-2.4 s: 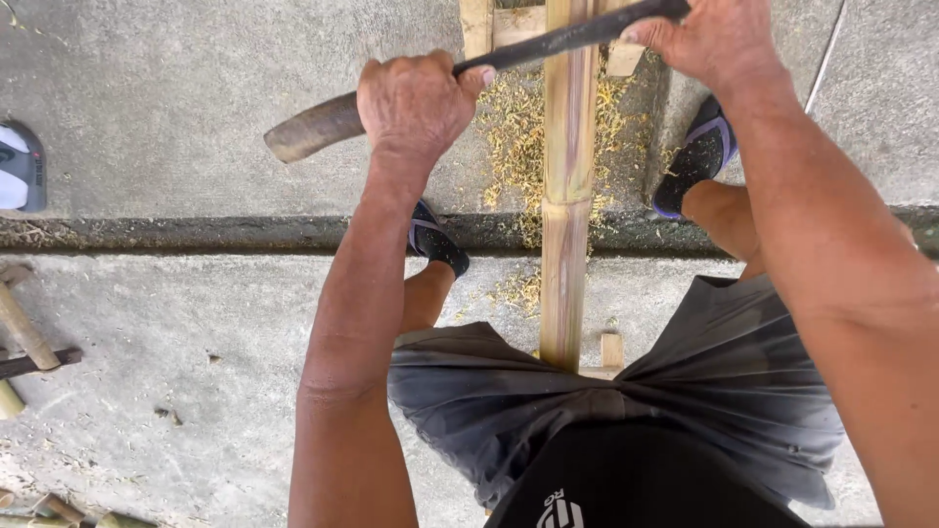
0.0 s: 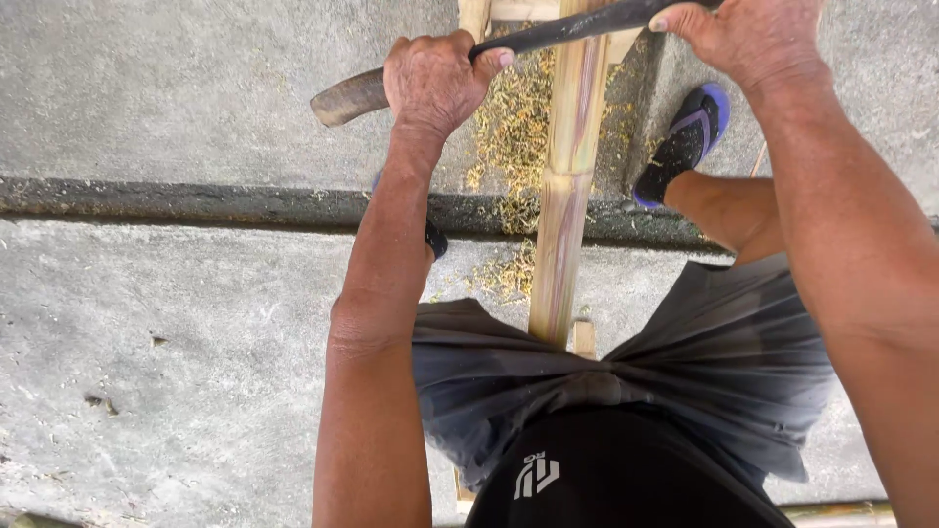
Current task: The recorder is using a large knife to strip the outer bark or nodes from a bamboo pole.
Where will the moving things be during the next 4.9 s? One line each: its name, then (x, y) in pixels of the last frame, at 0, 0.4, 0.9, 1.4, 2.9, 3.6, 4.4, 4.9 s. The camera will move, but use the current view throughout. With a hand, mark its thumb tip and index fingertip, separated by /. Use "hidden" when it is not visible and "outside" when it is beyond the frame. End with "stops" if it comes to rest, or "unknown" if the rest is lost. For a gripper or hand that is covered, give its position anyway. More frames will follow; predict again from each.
machete with wooden handle: (546, 34) (550, 152) (543, 167) (545, 159) (530, 163) (545, 163) stops
left hand: (511, 55)/(463, 65) (506, 173)/(463, 186) (503, 179)/(459, 179) (504, 182)/(458, 190) (518, 176)/(471, 189) (495, 173)/(473, 174) (501, 184)/(464, 194) (513, 178)/(470, 189)
right hand: (668, 27)/(704, 7) (643, 160)/(687, 145) (640, 183)/(685, 154) (629, 185)/(680, 166) (627, 164)/(655, 164) (617, 160)/(665, 151) (627, 171)/(663, 161) (635, 170)/(678, 153)

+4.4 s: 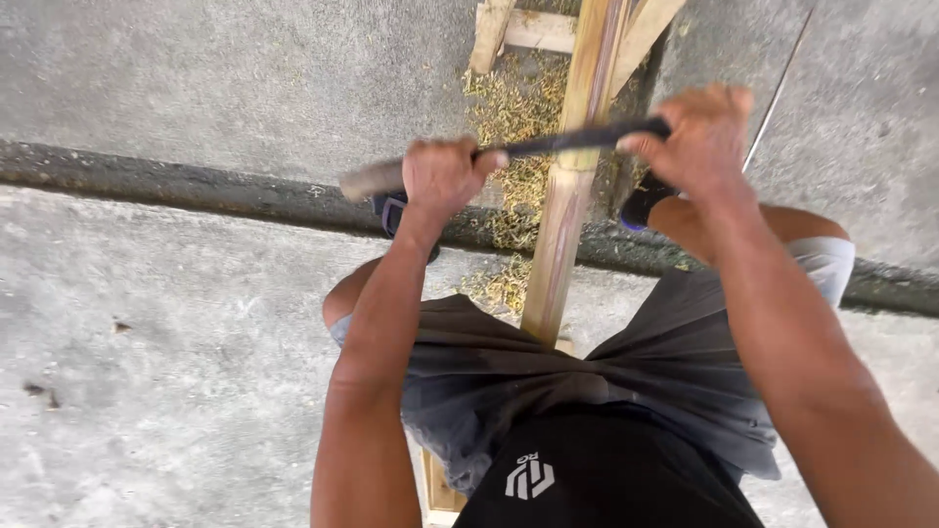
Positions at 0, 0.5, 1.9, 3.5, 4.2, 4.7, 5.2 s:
machete with wooden handle: (550, 144) (554, 144) (546, 184) outside (568, 67) outside outside
left hand: (506, 161)/(469, 171) (519, 153)/(476, 165) (466, 203)/(458, 186) outside (463, 64)/(450, 74) outside outside
right hand: (619, 158)/(651, 151) (627, 157)/(664, 145) (646, 192)/(664, 166) unknown

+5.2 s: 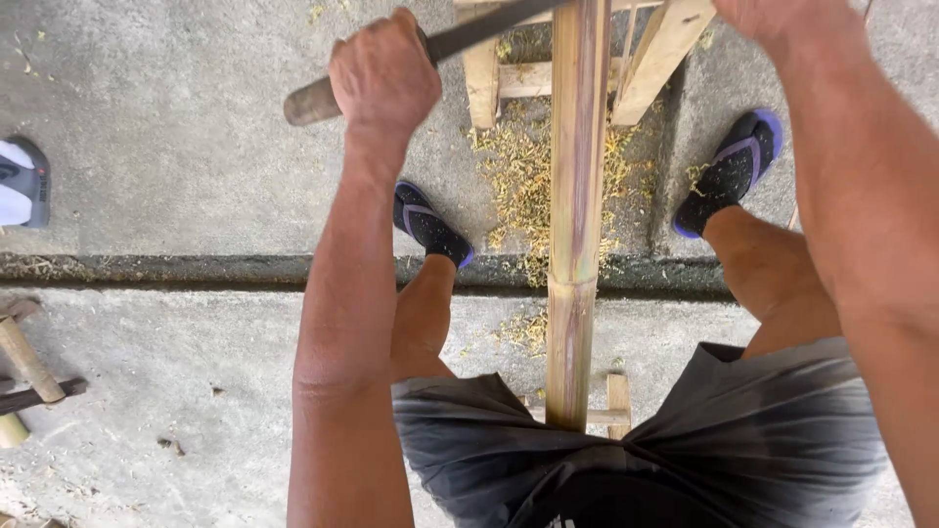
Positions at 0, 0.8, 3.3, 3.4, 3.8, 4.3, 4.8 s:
machete with wooden handle: (506, 18) (547, 209) (521, 28) (523, 6) (525, 20) outside (525, 86)
left hand: (410, 51)/(404, 54) (445, 210)/(438, 217) (436, 102)/(430, 104) (444, 93)/(437, 93) (468, 118)/(462, 119) (407, 77)/(396, 74) (449, 187)/(441, 174)
right hand: (697, 7)/(720, 13) (636, 202)/(687, 146) unknown

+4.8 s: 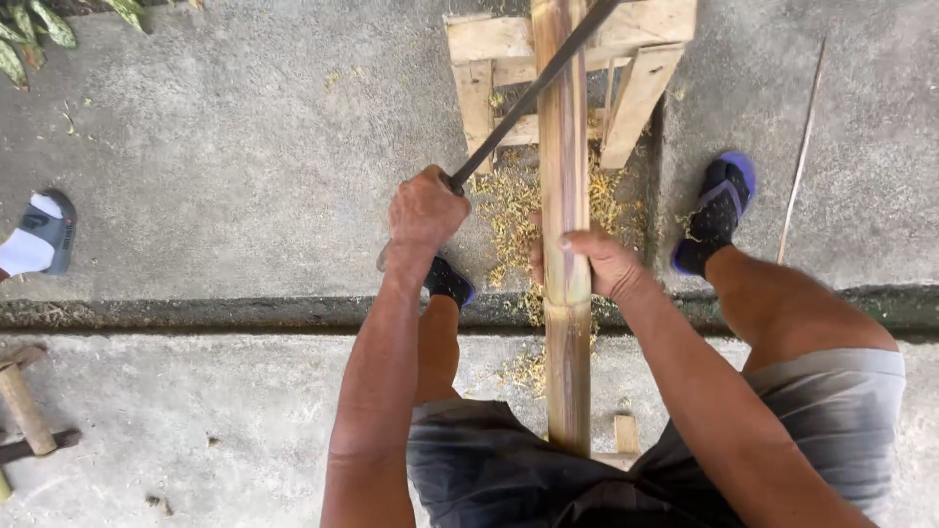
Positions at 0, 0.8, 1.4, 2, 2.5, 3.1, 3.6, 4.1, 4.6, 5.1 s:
machete with wooden handle: (521, 107) (546, 192) (539, 257) (519, 47) (524, 60) (531, 63) (538, 39) (521, 22) (561, 284) (556, 173)
left hand: (454, 196)/(447, 186) (439, 234)/(431, 240) (442, 274)/(435, 277) (433, 88)/(423, 86) (419, 87)/(416, 76) (433, 91)/(421, 83) (433, 72)/(422, 64) (429, 54)/(423, 52) (458, 293)/(448, 305) (443, 192)/(433, 211)
right hand: (558, 240)/(535, 215) (642, 200)/(701, 137) (618, 247)/(648, 194) (634, 2)/(659, 17) (637, 38)/outside (639, 30)/outside outside outside/(676, 2) (640, 284)/(668, 223) (647, 157)/(681, 98)

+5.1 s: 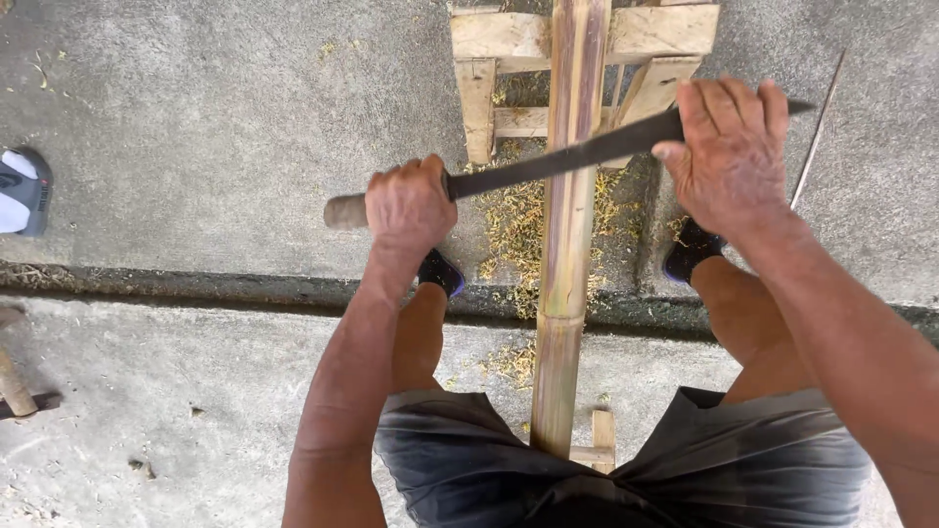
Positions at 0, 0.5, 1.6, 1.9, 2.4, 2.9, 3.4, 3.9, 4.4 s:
machete with wooden handle: (560, 161) (540, 61) (446, 52) (384, 169) (446, 162) (459, 151) (454, 173) (395, 260) (399, 407)
long bamboo pole: (566, 242) (566, 242) (566, 242) (566, 242) (566, 242) (566, 242) (571, 262) (567, 257) (545, 329)
left hand: (443, 175)/(431, 194) (437, 104)/(430, 101) (442, 116)/(431, 109) (467, 301)/(456, 297) (475, 292)/(462, 298) (477, 299)/(464, 284) (476, 317)/(463, 301) (458, 345)/(449, 345) outside/(451, 511)
right hand: (654, 148)/(692, 90) (642, 18)/outside outside (577, 77)/(568, 29) (544, 91)/(540, 49) (518, 246)/(511, 212) (526, 427)/(567, 383) (533, 436)/(556, 396) (479, 348)/(488, 286)

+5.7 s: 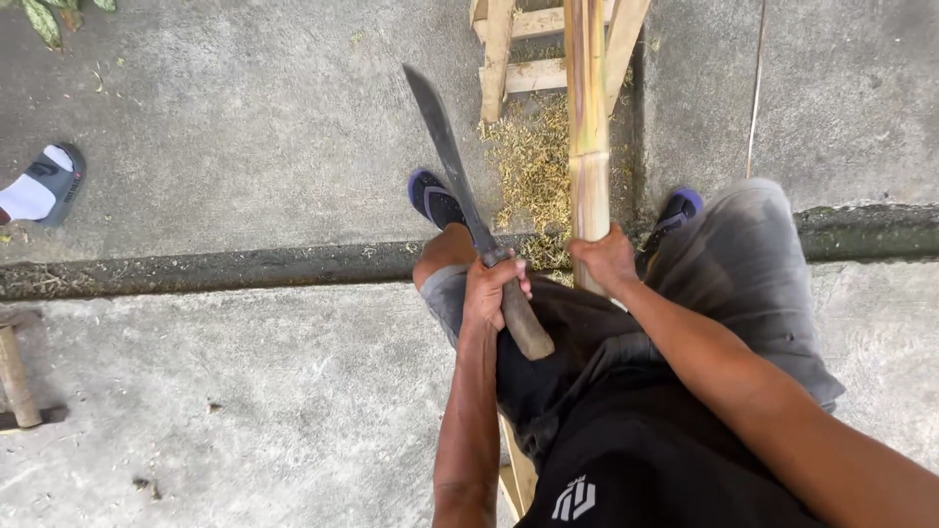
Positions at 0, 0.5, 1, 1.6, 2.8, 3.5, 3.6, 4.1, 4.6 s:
machete with wooden handle: (469, 213) (477, 219) (480, 199) (497, 183) (514, 166) (515, 125) (507, 130) (504, 144) (494, 147)
long bamboo pole: (588, 144) (580, 159) (590, 146) (584, 129) (584, 137) (604, 119) (599, 130) (600, 165) (589, 166)
left hand: (522, 260)/(512, 251) (524, 253)/(521, 259) (521, 213)/(519, 217) (529, 199)/(529, 204) (543, 200)/(534, 205) (557, 183)/(545, 184) (557, 192)/(544, 192) (548, 229)/(528, 219) (538, 215)/(523, 214)
right hand: (569, 243)/(598, 232) (562, 248)/(587, 239) (570, 227)/(599, 214) (571, 222)/(579, 211) (567, 269)/(621, 240) (583, 243)/(632, 212) (577, 237)/(626, 206) (577, 79)/(624, 42) outside/(591, 26)

